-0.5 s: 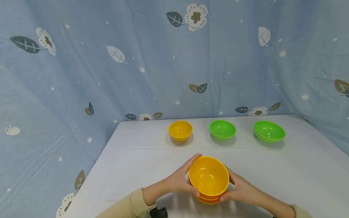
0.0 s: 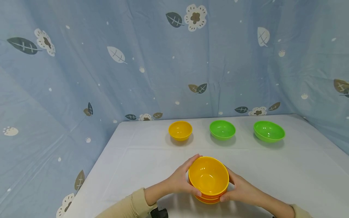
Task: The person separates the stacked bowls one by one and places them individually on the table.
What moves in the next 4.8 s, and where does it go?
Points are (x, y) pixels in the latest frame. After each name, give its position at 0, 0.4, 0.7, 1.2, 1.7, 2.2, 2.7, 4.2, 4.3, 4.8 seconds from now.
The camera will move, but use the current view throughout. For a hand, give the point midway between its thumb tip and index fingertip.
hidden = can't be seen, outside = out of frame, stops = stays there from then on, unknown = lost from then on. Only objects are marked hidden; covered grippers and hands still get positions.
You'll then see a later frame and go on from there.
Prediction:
yellow plastic bowl: (209, 176) (208, 173) (206, 166) (202, 160) (187, 151) (172, 143) (160, 140) (140, 131) stops
left hand: (202, 173) (201, 170) (198, 163) (193, 157) (179, 149) (165, 142) (152, 140) (132, 131) stops

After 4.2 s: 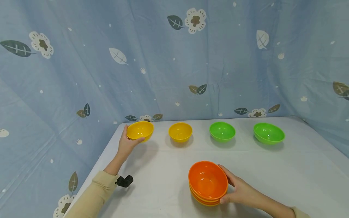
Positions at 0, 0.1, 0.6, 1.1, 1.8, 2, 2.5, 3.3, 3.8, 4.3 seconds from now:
left hand: (132, 131) (132, 131) (132, 132) (132, 135) (133, 136) (133, 136) (132, 134) (131, 135) (132, 134) (140, 135)

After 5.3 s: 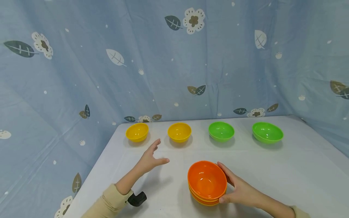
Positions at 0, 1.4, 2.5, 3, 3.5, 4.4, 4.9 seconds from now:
orange plastic bowl: (207, 180) (207, 180) (209, 176) (219, 166) (231, 159) (254, 155) (266, 155)
left hand: (163, 150) (194, 179) (199, 181) (196, 180) stops
right hand: (217, 180) (211, 180) (212, 176) (224, 166) (236, 160) (259, 155) (274, 156)

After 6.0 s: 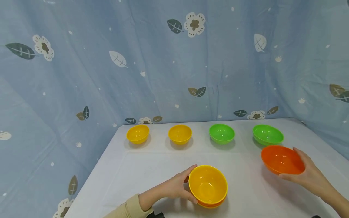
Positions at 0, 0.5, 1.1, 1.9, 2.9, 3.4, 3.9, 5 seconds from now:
orange plastic bowl: (283, 161) (286, 166) (289, 169) stops
right hand: (290, 160) (293, 165) (295, 168) (295, 173) (286, 165) (271, 163) (245, 168) (215, 179)

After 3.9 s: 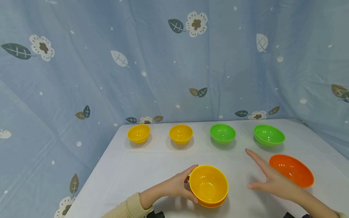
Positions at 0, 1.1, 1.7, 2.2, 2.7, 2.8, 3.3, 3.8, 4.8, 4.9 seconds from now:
yellow plastic bowl: (209, 185) (209, 185) (209, 185) (208, 184) (206, 184) (205, 184) (200, 183) (199, 180) (219, 161) (222, 160)
nested orange and yellow bowls: (209, 206) (209, 206) (209, 206) (207, 205) (205, 205) (204, 205) (199, 203) (198, 201) (199, 185) (199, 185)
left hand: (198, 183) (198, 183) (199, 184) (199, 183) (197, 184) (196, 184) (191, 183) (190, 183) stops
right hand: (246, 168) (216, 179) (213, 182) (211, 183) (210, 184) (209, 184) (203, 183) (202, 179) (224, 162) (227, 161)

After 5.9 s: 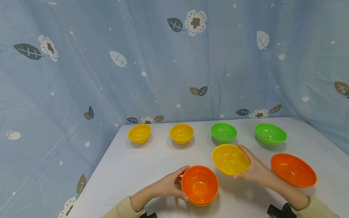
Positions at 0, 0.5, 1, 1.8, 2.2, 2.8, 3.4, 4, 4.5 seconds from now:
yellow plastic bowl: (231, 160) (232, 163) (233, 165) (233, 169) stops
right hand: (235, 161) (236, 164) (236, 167) (237, 171) (237, 172) (233, 170) (211, 183) (209, 186) unknown

